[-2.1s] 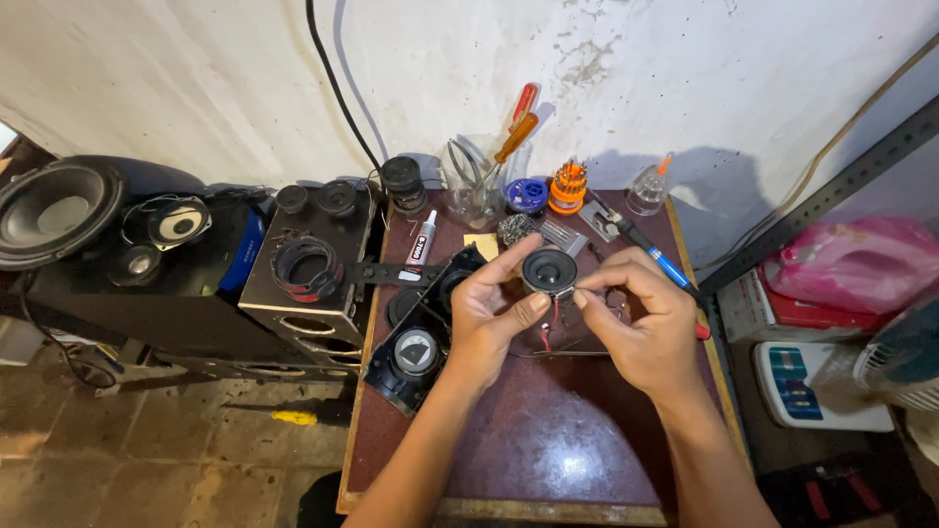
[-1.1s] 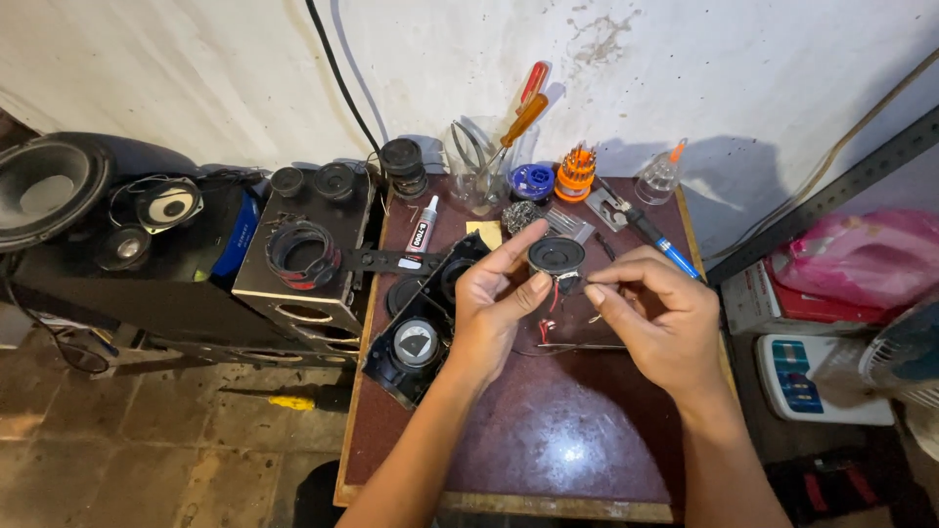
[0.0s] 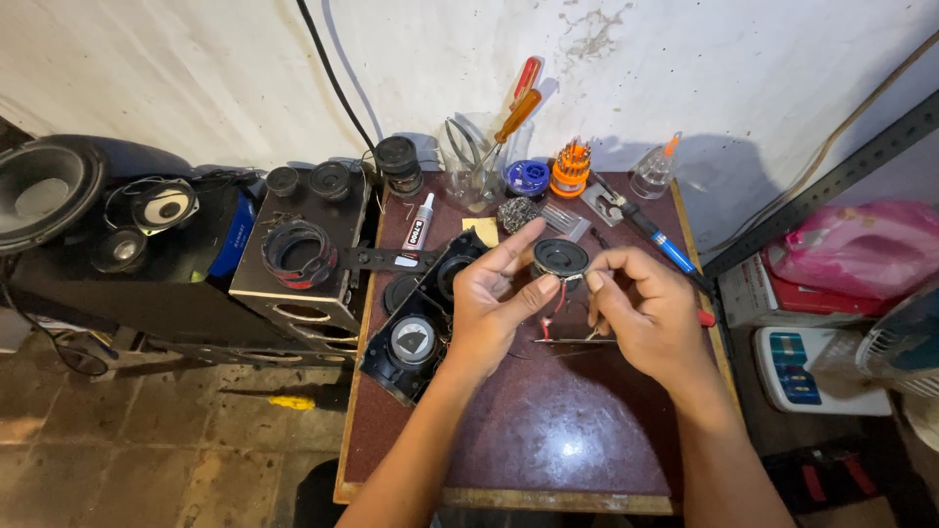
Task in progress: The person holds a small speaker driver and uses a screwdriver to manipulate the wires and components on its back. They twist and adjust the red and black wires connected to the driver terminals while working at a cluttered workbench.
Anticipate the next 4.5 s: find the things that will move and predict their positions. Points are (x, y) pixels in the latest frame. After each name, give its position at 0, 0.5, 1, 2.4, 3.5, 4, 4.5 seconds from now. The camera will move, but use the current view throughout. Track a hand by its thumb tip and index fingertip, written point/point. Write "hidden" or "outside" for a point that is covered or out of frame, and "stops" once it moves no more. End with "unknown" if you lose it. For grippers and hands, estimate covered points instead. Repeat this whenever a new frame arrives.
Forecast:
small round speaker driver with red and black wires: (560, 258) (562, 257) (552, 249) (526, 231) (513, 228) stops
left hand: (562, 282)/(540, 220) (558, 278)/(542, 220) (546, 272)/(528, 221) (529, 256)/(489, 210) (514, 252)/(476, 204) stops
right hand: (595, 279)/(587, 280) (601, 275)/(590, 273) (583, 282)/(585, 273) (534, 316)/(538, 278) (646, 275)/(635, 266) (614, 316)/(599, 293) (607, 326)/(598, 302)

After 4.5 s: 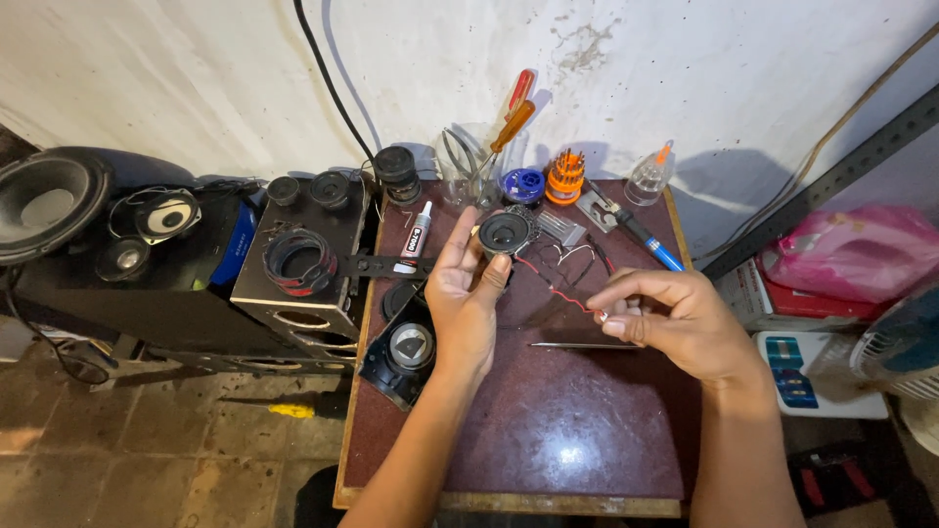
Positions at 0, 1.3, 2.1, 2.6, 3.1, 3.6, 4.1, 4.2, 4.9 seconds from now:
small round speaker driver with red and black wires: (503, 233) (520, 239) (521, 241) (520, 239) (522, 240) (525, 241) (534, 247) (536, 248) (515, 236)
left hand: (508, 256)/(471, 213) (527, 265)/(482, 213) (529, 265)/(477, 213) (529, 265)/(475, 214) (531, 266)/(475, 214) (532, 267)/(479, 215) (541, 273)/(489, 220) (544, 274)/(490, 218) (509, 260)/(483, 225)
right hand: (603, 330)/(594, 306) (577, 310)/(566, 308) (593, 276)/(597, 273) (588, 298)/(566, 272) (575, 280)/(579, 270) (585, 278)/(587, 275) (601, 272)/(599, 270) (602, 274)/(600, 272) (640, 248)/(637, 251)

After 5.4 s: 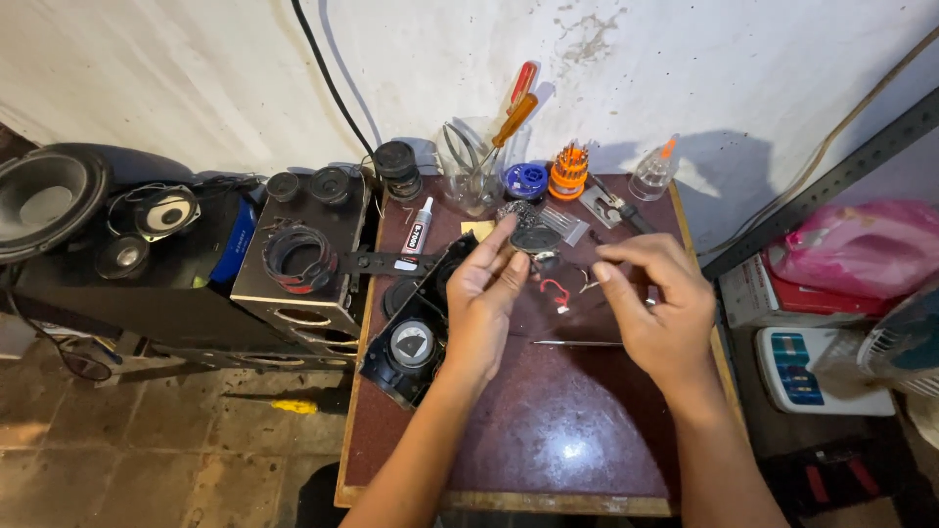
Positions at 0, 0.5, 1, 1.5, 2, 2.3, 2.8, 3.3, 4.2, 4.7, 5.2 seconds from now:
small round speaker driver with red and black wires: (536, 241) (551, 249) (554, 255) (565, 270) (562, 270) (561, 269) (561, 268) (560, 266) (565, 260) (565, 261) (553, 256)
left hand: (522, 259)/(507, 222) (541, 266)/(524, 225) (546, 271)/(525, 223) (557, 264)/(546, 231) (553, 265)/(554, 247) (554, 265)/(545, 239) (558, 266)/(545, 236) (555, 267)/(543, 239) (558, 266)/(544, 233) (560, 269)/(545, 232) (545, 258)/(533, 228)
right hand: (593, 260)/(597, 248) (587, 273)/(578, 264) (586, 272)/(582, 271) (603, 268)/(596, 269) (596, 271)/(590, 267) (598, 279)/(589, 272) (594, 282)/(586, 273) (592, 274)/(586, 278) (593, 263)/(592, 274) (604, 261)/(593, 284) (612, 254)/(597, 253)

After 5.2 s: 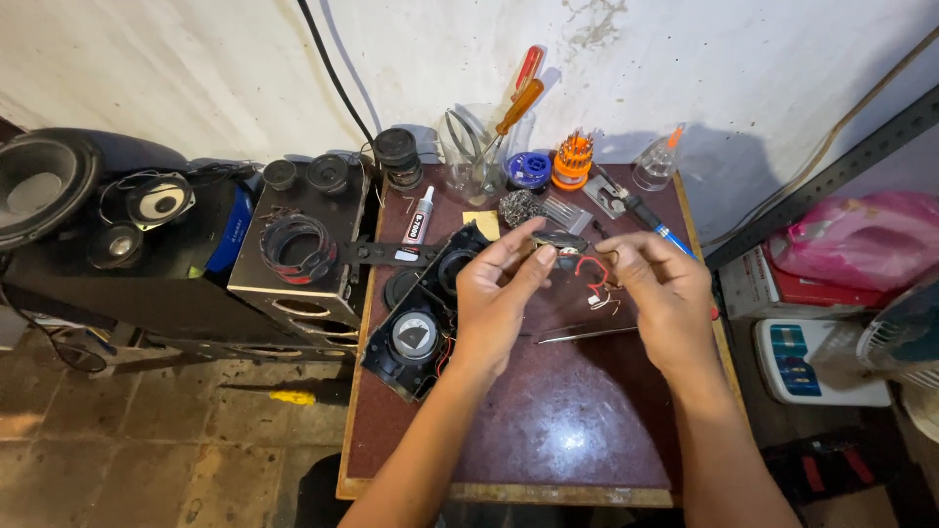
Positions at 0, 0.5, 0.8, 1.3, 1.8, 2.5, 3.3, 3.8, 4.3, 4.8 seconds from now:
small round speaker driver with red and black wires: (560, 248) (569, 254) (567, 253) (565, 254) (564, 252) (570, 251) (555, 253) (552, 248) (554, 252) (545, 261)
left hand: (552, 250)/(540, 218) (560, 256)/(547, 223) (557, 253)/(550, 225) (556, 253)/(554, 226) (553, 253)/(549, 226) (558, 255)/(555, 224) (565, 256)/(555, 220) (561, 258)/(548, 210) (577, 269)/(557, 212) (549, 256)/(550, 221)
right hand: (620, 246)/(604, 245) (597, 265)/(595, 268) (597, 265)/(595, 258) (595, 263)/(589, 263) (590, 262)/(589, 255) (602, 256)/(599, 255) (587, 261)/(588, 262) (583, 265)/(582, 257) (590, 263)/(587, 263) (678, 228)/(673, 226)

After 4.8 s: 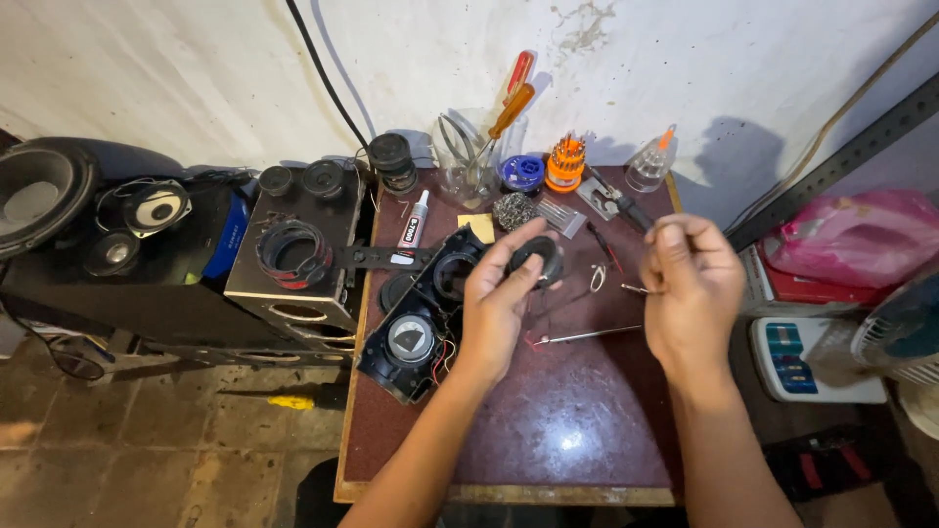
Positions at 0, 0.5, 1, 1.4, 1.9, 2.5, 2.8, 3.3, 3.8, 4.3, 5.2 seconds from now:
small round speaker driver with red and black wires: (537, 263) (529, 251) (545, 251) (545, 255) (547, 259) (557, 268) (552, 278) (542, 268) (551, 277) (549, 277) (546, 284)
left hand: (540, 258)/(541, 223) (520, 254)/(518, 230) (532, 249)/(532, 220) (550, 260)/(543, 225) (555, 258)/(549, 228) (561, 256)/(559, 249) (551, 252)/(554, 267) (574, 274)/(541, 254) (562, 257)/(542, 269) (559, 257)/(541, 267) (541, 240)/(553, 288)
right hand: (667, 228)/(662, 226) (602, 250)/(605, 236) (568, 264)/(573, 265) (576, 263)/(579, 266) (578, 264)/(577, 254) (587, 255)/(588, 256) (579, 264)/(587, 279) (576, 266)/(576, 266) (579, 266)/(578, 267) (576, 265)/(576, 275) (583, 268)/(577, 266)

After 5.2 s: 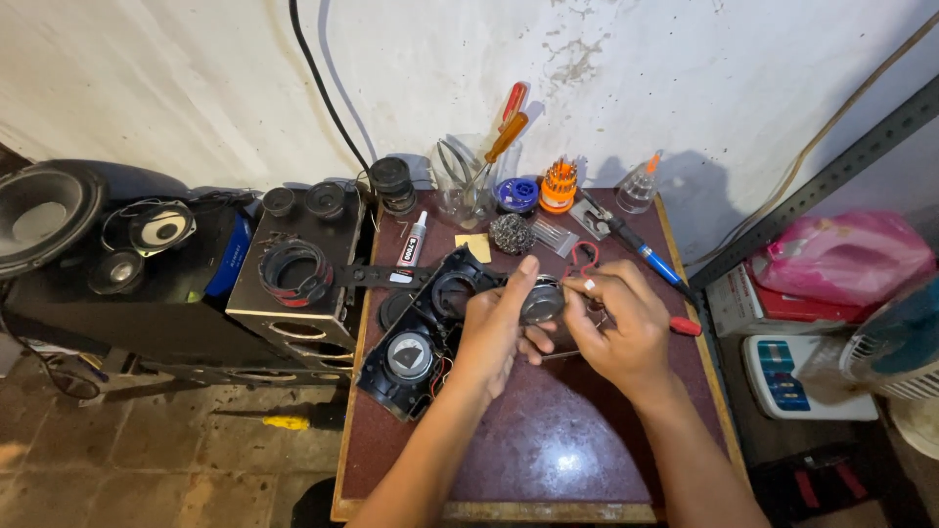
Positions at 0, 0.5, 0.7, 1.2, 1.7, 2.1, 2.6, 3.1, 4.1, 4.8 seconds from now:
left hand: (535, 258)/(547, 305) (543, 265)/(552, 297) (542, 265)/(549, 298) (540, 266)/(553, 305) (538, 265)/(561, 302) (515, 265)/(553, 279) (519, 267)/(554, 273) (524, 268)/(556, 272) (570, 296)/(572, 287) (530, 286)/(565, 269)
right hand: (575, 285)/(569, 283) (563, 285)/(556, 281) (553, 295)/(555, 294) (558, 291)/(556, 302) (572, 282)/(567, 284) (556, 293)/(555, 288) (561, 294)/(555, 287) (563, 291)/(554, 285) (565, 296)/(570, 297) (560, 306)/(556, 303)

